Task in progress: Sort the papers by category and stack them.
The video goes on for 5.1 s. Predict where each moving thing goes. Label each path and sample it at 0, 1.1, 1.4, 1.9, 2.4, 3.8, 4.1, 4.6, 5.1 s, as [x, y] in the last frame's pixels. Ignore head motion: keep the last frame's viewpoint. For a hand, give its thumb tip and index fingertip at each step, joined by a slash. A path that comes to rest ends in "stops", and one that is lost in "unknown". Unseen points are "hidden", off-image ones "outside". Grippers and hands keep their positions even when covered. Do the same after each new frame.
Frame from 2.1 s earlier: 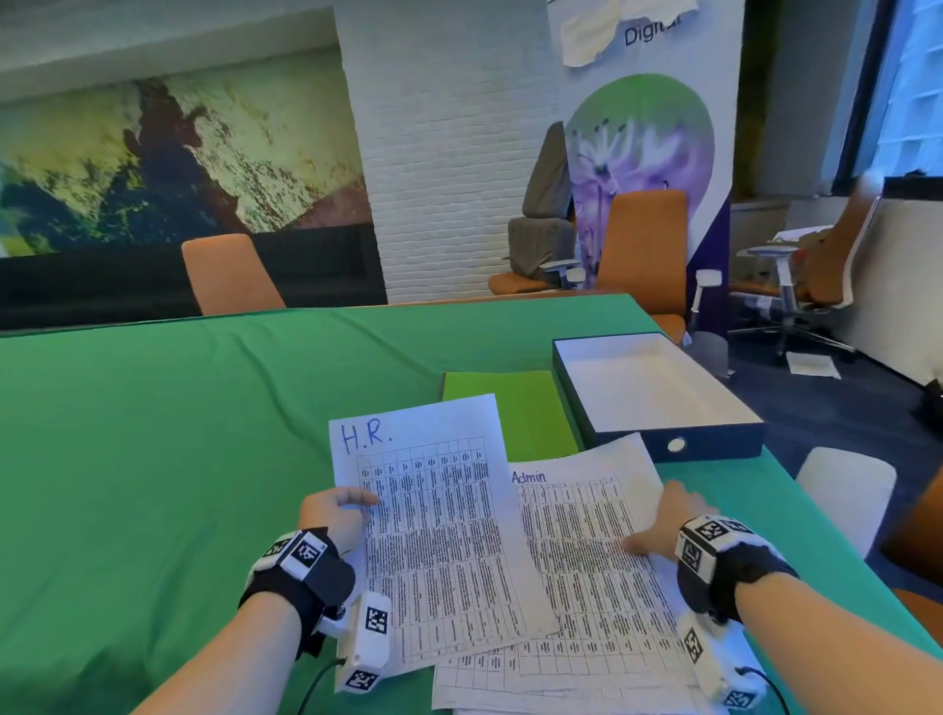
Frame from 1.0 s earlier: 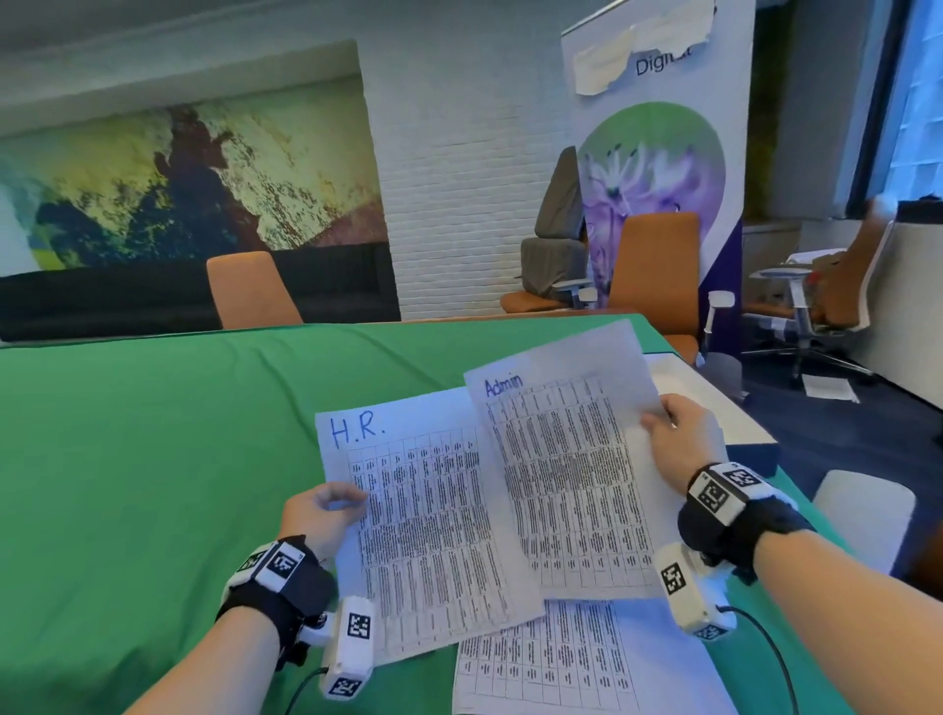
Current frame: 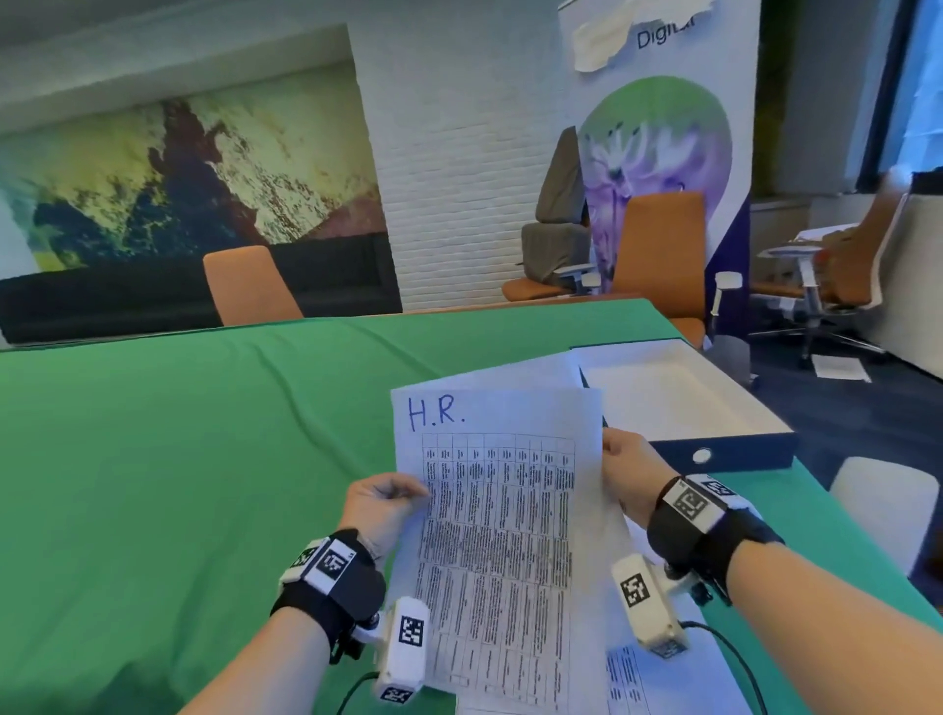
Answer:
sheaf of papers headed H.R.: [498, 543] [444, 575] [471, 551] [479, 546] [392, 552] [401, 547] [402, 554] [361, 643] [404, 572]
printed sheet marked Admin: [530, 376] [452, 434] [493, 403] hidden hidden hidden hidden hidden hidden
printed sheet marked Admin: [656, 681] [595, 503] [604, 516] hidden hidden hidden hidden hidden hidden
signed sheet marked H.R.: hidden [648, 683] [648, 683] [648, 683] [648, 683] [563, 465] [504, 454] [419, 509] [414, 571]
left hand: [425, 501]/[430, 499] [375, 529]/[369, 529] [395, 518]/[392, 518] [410, 523]/[405, 518] [323, 538]/[324, 531] [341, 511]/[347, 498] [368, 504]/[352, 488] [382, 491]/[363, 500] [338, 538]/[343, 522]
right hand: [579, 454]/[567, 458] [656, 437]/[655, 437] [601, 456]/[595, 456] [568, 478]/[550, 481] [622, 568]/[658, 534] [651, 382]/[641, 385] [575, 356]/[566, 356] [496, 401]/[489, 405] [594, 554]/[624, 501]

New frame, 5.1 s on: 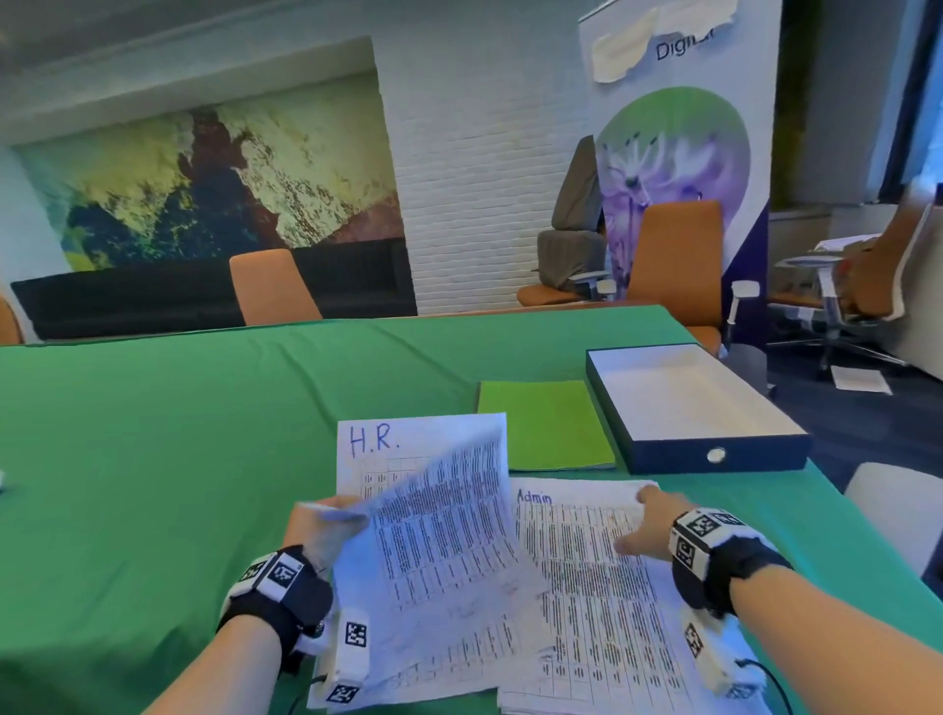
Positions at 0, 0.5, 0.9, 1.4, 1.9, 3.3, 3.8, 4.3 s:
sheaf of papers headed H.R.: [430, 553] [446, 561] [453, 562] [454, 545] [456, 530] [440, 545] [436, 525] [452, 487]
signed sheet marked H.R.: [442, 548] [450, 565] [455, 564] [458, 545] [461, 527] [448, 537] [442, 529] [460, 490]
printed sheet marked Admin: [601, 593] [622, 577] [625, 449] [507, 377] [473, 369] hidden hidden hidden
printed sheet marked IT: hidden hidden [625, 606] [625, 606] [625, 606] [623, 530] [603, 465] [554, 416]
left hand: [368, 519]/[374, 504] [392, 520]/[385, 520] [390, 527]/[383, 516] unknown
right hand: [610, 544]/[639, 496] [672, 536]/[681, 514] [679, 405]/[682, 406] [574, 356]/[565, 363] [537, 454]/[522, 463] [678, 451]/[671, 464] [670, 401]/[663, 388] [579, 396]/[569, 385]

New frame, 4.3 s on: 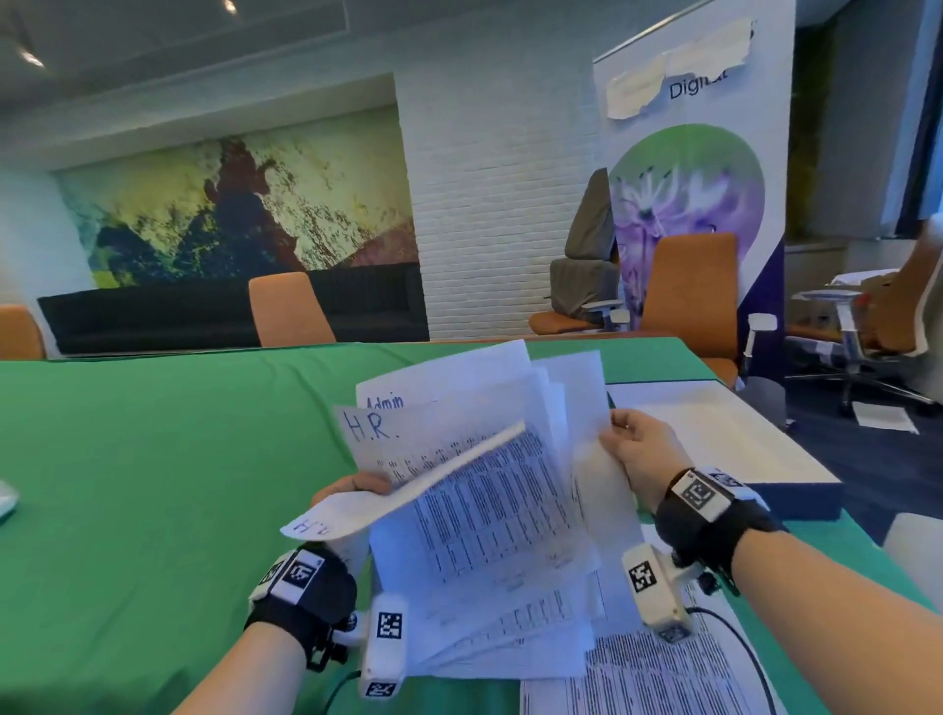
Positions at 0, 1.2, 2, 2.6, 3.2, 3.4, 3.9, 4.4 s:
sheaf of papers headed H.R.: [471, 531] [504, 534] [509, 506] [439, 533] [447, 553] [448, 555] [453, 548] [443, 564]
signed sheet marked H.R.: [483, 538] [516, 542] [524, 506] [452, 534] [462, 562] [463, 564] [465, 578] [450, 567]
printed sheet marked H.R.: [648, 663] [648, 663] [648, 663] [648, 663] [667, 647] [676, 631] [605, 462] [557, 438]
left hand: [401, 498]/[392, 497] [455, 507]/[445, 496] [463, 496]/[461, 480] [388, 519]/[375, 498] [398, 526]/[398, 519] [397, 531]/[394, 522] [393, 538]/[388, 531] [382, 533]/[381, 515]
right hand: [602, 437]/[592, 426] [574, 443]/[568, 433] [555, 455]/[557, 448] [644, 609]/[694, 560] [699, 528]/[688, 544] [700, 503]/[690, 512] [684, 389]/[670, 394] [636, 363]/[624, 362]

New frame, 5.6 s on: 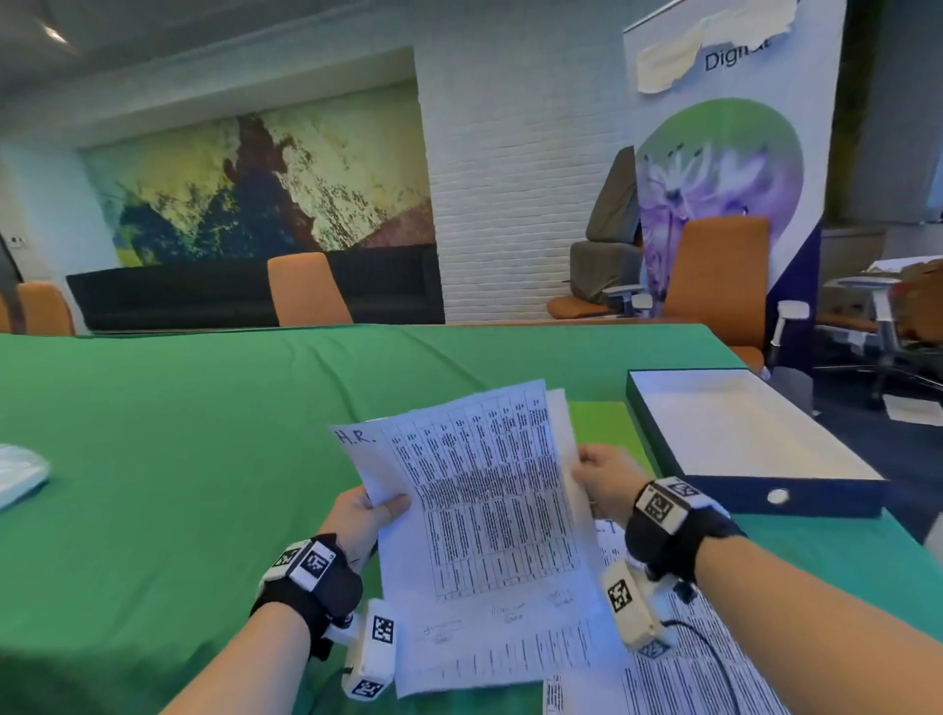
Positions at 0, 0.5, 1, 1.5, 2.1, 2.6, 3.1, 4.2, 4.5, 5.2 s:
sheaf of papers headed H.R.: [486, 534] [464, 559] [475, 560] [481, 554] [474, 527] [475, 515] [469, 516] [486, 483] [492, 481] [464, 504]
signed sheet marked H.R.: [483, 516] [464, 535] [475, 550] [481, 569] [474, 575] [475, 563] [469, 556] [492, 507] [500, 512] [472, 528]
printed sheet marked IT: hidden hidden hidden hidden hidden [412, 413] [433, 388] hidden hidden hidden
printed sheet marked I.T: [678, 656] [678, 656] [706, 669] [694, 571] [605, 422] [600, 419] [572, 386] [569, 380] hidden hidden
printed sheet marked H.R.: hidden hidden [648, 577] [648, 577] [648, 577] [648, 577] [648, 577] [648, 577] [648, 577] [687, 635]
left hand: [408, 501]/[411, 486] [400, 511]/[398, 491] [406, 508]/[409, 500] [407, 521]/[425, 515] [396, 525]/[397, 517] [413, 522]/[429, 511] [397, 504]/[396, 497] [409, 465]/[416, 468] [430, 459]/[429, 464] [394, 492]/[405, 483]
right hand: [573, 468]/[556, 472] [650, 583]/[699, 530] [703, 611]/[745, 596] [713, 479]/[713, 483] [667, 379]/[653, 369] [663, 384]/[649, 381] [631, 351]/[614, 343] [569, 433]/[556, 434] [547, 441]/[539, 425] [662, 596]/[731, 526]

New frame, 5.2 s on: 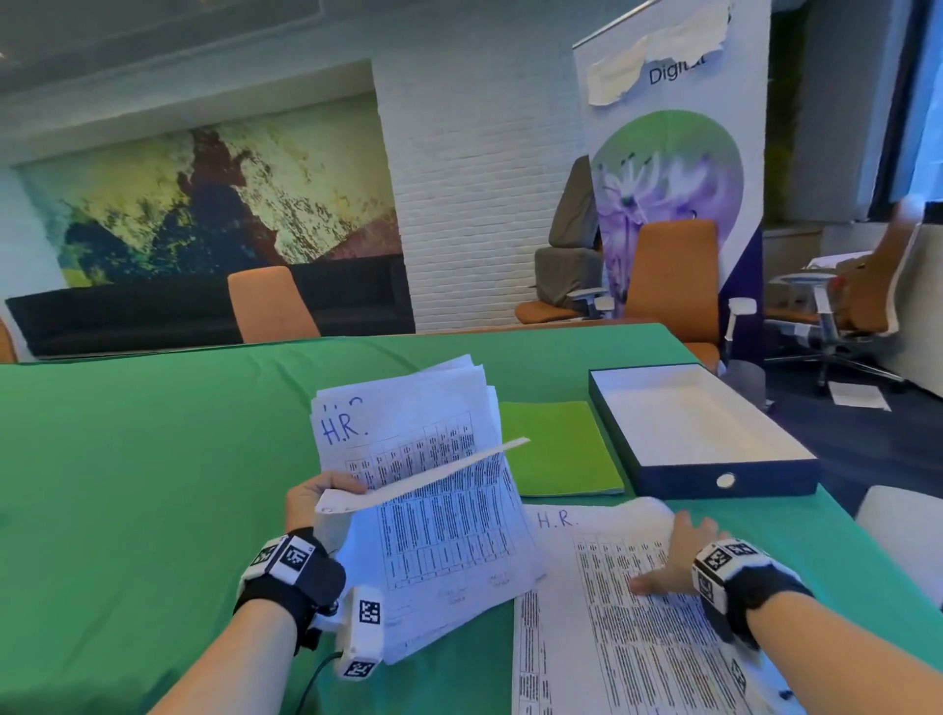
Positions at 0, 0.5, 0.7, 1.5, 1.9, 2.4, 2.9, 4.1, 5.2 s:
sheaf of papers headed H.R.: [430, 509] [436, 516] [437, 523] [444, 544] [451, 546] [438, 531] [437, 545] [442, 542] [463, 503]
signed sheet marked H.R.: [439, 531] [444, 509] [444, 507] [446, 535] [451, 529] [443, 516] [442, 529] [450, 545] [469, 507]
printed sheet marked H.R.: [634, 612] [643, 593] [651, 575] [483, 378] [459, 400] hidden hidden hidden hidden
printed sheet marked I.T: hidden [611, 611] [611, 611] [611, 611] [611, 611] [611, 611] [625, 635] [624, 495] [536, 418]
left hand: [360, 502]/[370, 492] [372, 495]/[368, 473] [372, 493]/[368, 471] [372, 497]/[373, 490] [376, 488]/[376, 480] [377, 489]/[376, 467] [371, 499]/[369, 481] [377, 502]/[377, 483] [383, 482]/[382, 471]
right hand: [622, 582]/[683, 511] [676, 504]/[673, 497] [658, 475]/[662, 481] [546, 324]/[536, 316] [545, 385]/[532, 382] [562, 470]/[537, 448] [660, 555]/[687, 505] [684, 412]/[668, 412] [535, 431]/[525, 430]

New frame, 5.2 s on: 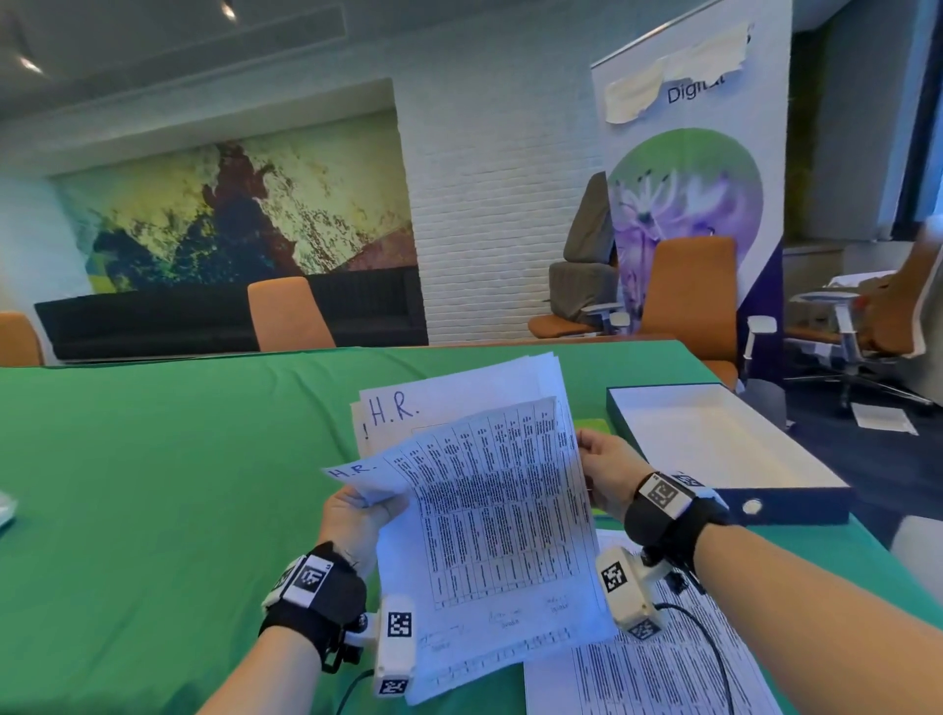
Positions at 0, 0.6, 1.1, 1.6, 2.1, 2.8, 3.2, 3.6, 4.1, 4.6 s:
sheaf of papers headed H.R.: [483, 523] [447, 569] [423, 566] [422, 540] [444, 497] [443, 552] [465, 561] [458, 567] [461, 571] [439, 566]
signed sheet marked H.R.: [489, 528] [458, 573] [428, 568] [430, 548] [453, 510] [450, 560] [470, 553] [465, 551] [466, 547] [434, 534]
printed sheet marked I.T: [567, 442] [525, 485] [502, 508] [477, 380] [523, 438] hidden hidden hidden hidden hidden
printed sheet with small HR heading: [648, 656] [648, 656] [648, 656] [648, 656] [648, 656] [648, 656] [707, 691] [755, 650] [711, 555] [567, 494]
left hand: [404, 500]/[403, 488] [376, 543]/[373, 536] [351, 546]/[342, 542] [351, 519]/[343, 513] [366, 481]/[353, 475] [379, 521]/[376, 509] [401, 517]/[396, 485] [397, 520]/[392, 494] [398, 504]/[396, 492] [386, 501]/[385, 499]
right hand: [557, 452]/[547, 450] [571, 530]/[549, 508] [501, 541]/[531, 511] [550, 399]/[541, 394] [527, 462]/[516, 457] [630, 617]/[660, 544] [675, 612]/[717, 556] [667, 515]/[678, 501] [677, 437]/[663, 436] [598, 392]/[586, 381]

